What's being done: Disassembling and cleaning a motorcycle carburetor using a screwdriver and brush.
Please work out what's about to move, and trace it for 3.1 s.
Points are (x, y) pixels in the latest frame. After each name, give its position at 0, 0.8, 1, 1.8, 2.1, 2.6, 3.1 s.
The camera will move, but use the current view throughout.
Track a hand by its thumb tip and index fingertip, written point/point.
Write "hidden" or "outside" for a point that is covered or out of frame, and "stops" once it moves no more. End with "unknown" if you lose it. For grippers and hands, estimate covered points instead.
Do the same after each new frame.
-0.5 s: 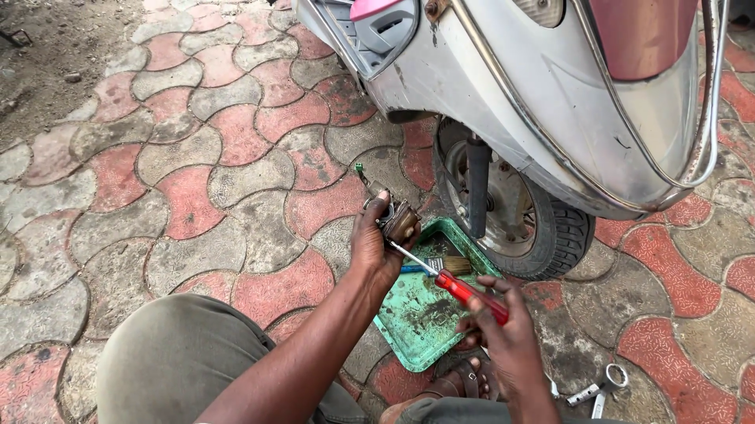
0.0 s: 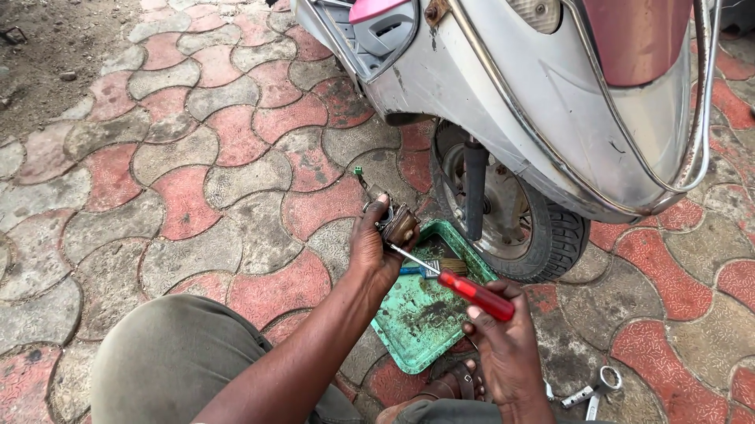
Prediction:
small metal carburetor: (398, 225) (416, 234) (417, 235) (412, 230) (417, 234) (430, 247) (427, 260)
red-handled screwdriver: (452, 281) (462, 292) (468, 290) (458, 298) (462, 305) (476, 329) (492, 354)
left hand: (385, 202)/(380, 210) (408, 204)/(400, 215) (409, 205)/(401, 216) (403, 205)/(398, 210) (409, 208)/(402, 214) (421, 217)/(416, 227) (420, 243)/(411, 250)
right hand: (482, 301)/(479, 288) (502, 308)/(495, 300) (498, 311)/(500, 300) (480, 321)/(491, 300) (467, 334)/(475, 313) (474, 305)/(484, 293) (428, 288)/(433, 285)

